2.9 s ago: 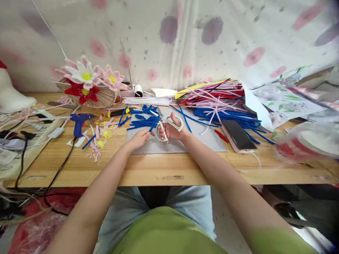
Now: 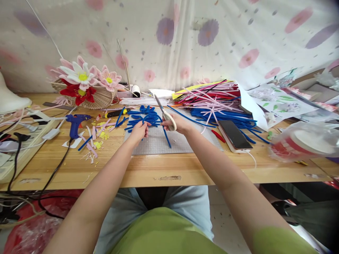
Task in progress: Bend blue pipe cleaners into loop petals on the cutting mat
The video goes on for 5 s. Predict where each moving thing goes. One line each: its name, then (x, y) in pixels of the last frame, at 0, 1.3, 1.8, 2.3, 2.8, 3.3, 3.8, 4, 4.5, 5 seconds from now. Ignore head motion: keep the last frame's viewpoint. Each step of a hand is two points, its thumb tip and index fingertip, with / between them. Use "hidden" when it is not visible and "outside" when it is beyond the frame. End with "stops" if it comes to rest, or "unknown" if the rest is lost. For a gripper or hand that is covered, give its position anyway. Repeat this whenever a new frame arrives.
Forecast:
white-handled scissors: (165, 116) (161, 103) (157, 99) (154, 102) (156, 104) (149, 117) (151, 113) (150, 114) (167, 106) (184, 116)
long blue pipe cleaner: (165, 133) (150, 116) (146, 110) (144, 111) (140, 112) (136, 113) (142, 115) (142, 115) (142, 119) hidden
right hand: (160, 126)/(163, 121) (153, 109)/(156, 106) (148, 104)/(154, 102) (144, 105)/(151, 104) (148, 104)/(151, 108) (151, 106)/(145, 122) (155, 103)/(144, 117) (157, 103)/(145, 117) (164, 101)/(163, 112) (188, 120)/(189, 115)

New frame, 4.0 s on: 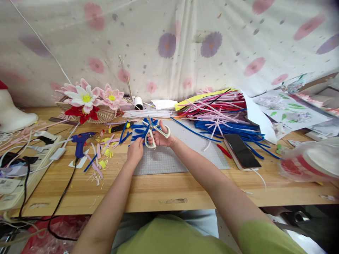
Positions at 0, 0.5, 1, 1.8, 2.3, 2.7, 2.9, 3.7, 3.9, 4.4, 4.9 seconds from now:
white-handled scissors: (155, 131) (171, 122) (188, 128) (184, 124) (175, 135) (173, 130) (174, 134) (158, 125) (158, 125) (167, 122) (170, 129)
long blue pipe cleaner: (195, 133) (195, 133) (192, 130) (181, 136) (181, 138) (177, 139) (174, 144) (153, 144) (153, 144) (155, 136) (151, 136)
left hand: (142, 140)/(144, 143) (143, 140)/(144, 141) (149, 146)/(155, 139) (157, 128)/(157, 128) (147, 133)/(146, 134) (143, 134)/(142, 135) (142, 135)/(142, 136) (155, 138)/(156, 140) (156, 138)/(156, 140) (155, 140)/(156, 146) unknown
right hand: (160, 120)/(149, 135) (169, 118)/(167, 128) (193, 132)/(194, 127) (183, 138)/(181, 132) (174, 146)/(174, 144) (170, 136)/(171, 141) (171, 145)/(172, 141) (153, 138)/(158, 131) (152, 138)/(157, 130) (158, 125)/(162, 124) (168, 124)/(165, 134)

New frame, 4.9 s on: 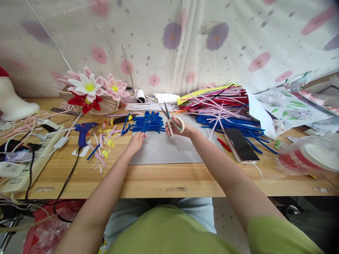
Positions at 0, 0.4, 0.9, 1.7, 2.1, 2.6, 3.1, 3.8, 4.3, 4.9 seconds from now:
white-handled scissors: (172, 121) (163, 129) (164, 127) (180, 117) (184, 123) (184, 123) (184, 123) (186, 124) (189, 123) (192, 128)
bunch of short blue pipe cleaners: (148, 126) (148, 126) (148, 126) (148, 126) (148, 126) (148, 126) (165, 123) (152, 118) (157, 117) (154, 131)
right hand: (170, 116)/(167, 126) (167, 118)/(157, 134) (169, 115)/(157, 129) (175, 122)/(179, 123) (182, 127)/(187, 123) (182, 127)/(185, 123) (184, 127)/(184, 123) (185, 127)/(186, 123) (189, 127)/(192, 120) (183, 127)/(180, 124)

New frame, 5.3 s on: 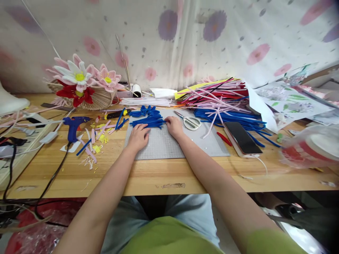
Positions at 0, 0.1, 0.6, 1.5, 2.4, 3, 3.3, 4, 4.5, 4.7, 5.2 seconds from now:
short blue pipe cleaner: hidden hidden hidden (149, 127) (155, 124) (163, 115) (155, 123) (149, 128) (145, 130) (143, 130) (153, 131)
left hand: (147, 133)/(150, 128) (148, 134)/(152, 130) (148, 133)/(149, 126) (150, 133)/(151, 126) (154, 135)/(153, 127) (148, 127)/(145, 117) (148, 128)/(147, 122) (148, 125)/(152, 123) (146, 126)/(148, 127) (145, 125)/(146, 128) (154, 131)/(157, 133)
right hand: (167, 123)/(164, 121) (166, 123)/(163, 121) (169, 120)/(166, 116) (163, 126)/(160, 124) (159, 127)/(157, 118) (175, 112)/(172, 118) (166, 120)/(166, 124) (151, 130)/(154, 130) (147, 134)/(152, 133) (152, 126)/(156, 129) (155, 125)/(158, 127)

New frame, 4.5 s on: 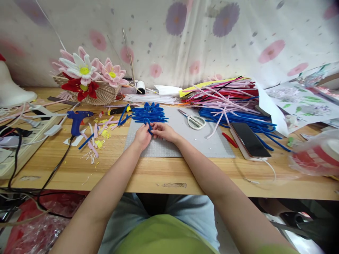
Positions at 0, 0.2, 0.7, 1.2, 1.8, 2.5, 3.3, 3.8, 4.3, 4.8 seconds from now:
short blue pipe cleaner: (148, 126) (146, 127) (157, 128) (159, 130) (158, 132) (157, 130) (160, 130) (161, 131) (162, 128) (154, 134)
left hand: (149, 122)/(151, 124) (148, 121)/(149, 125) (157, 128)/(160, 130) (161, 130)/(161, 133) (163, 132)/(162, 135) (162, 133)/(161, 134) (162, 135)/(162, 136) (164, 134)/(165, 133) (165, 135)/(164, 134) (155, 132)/(154, 131)
right hand: (150, 131)/(155, 131) (155, 123)/(159, 126) (158, 122)/(161, 124) (159, 121)/(161, 124) (156, 124)/(161, 125) (156, 124)/(160, 125) (161, 122)/(159, 126) (160, 119)/(161, 124) (161, 118)/(164, 123) (163, 123)/(162, 121)

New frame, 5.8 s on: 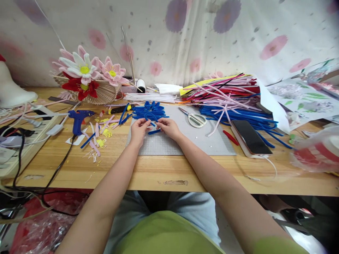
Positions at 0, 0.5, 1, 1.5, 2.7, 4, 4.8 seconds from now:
short blue pipe cleaner: (152, 123) (153, 121) (155, 122) (158, 120) (156, 123) (162, 125) (164, 127)
left hand: (151, 120)/(148, 120) (155, 123)/(150, 124) (157, 123)/(159, 126) (155, 123)/(156, 125) (160, 130)/(160, 130) (163, 132)/(163, 130) (163, 134)/(163, 130)
right hand: (156, 123)/(157, 125) (154, 126)/(156, 129) (155, 127)/(156, 130) (160, 118)/(160, 122) (156, 126)/(161, 126) (164, 119)/(162, 119) (164, 119)/(165, 121)

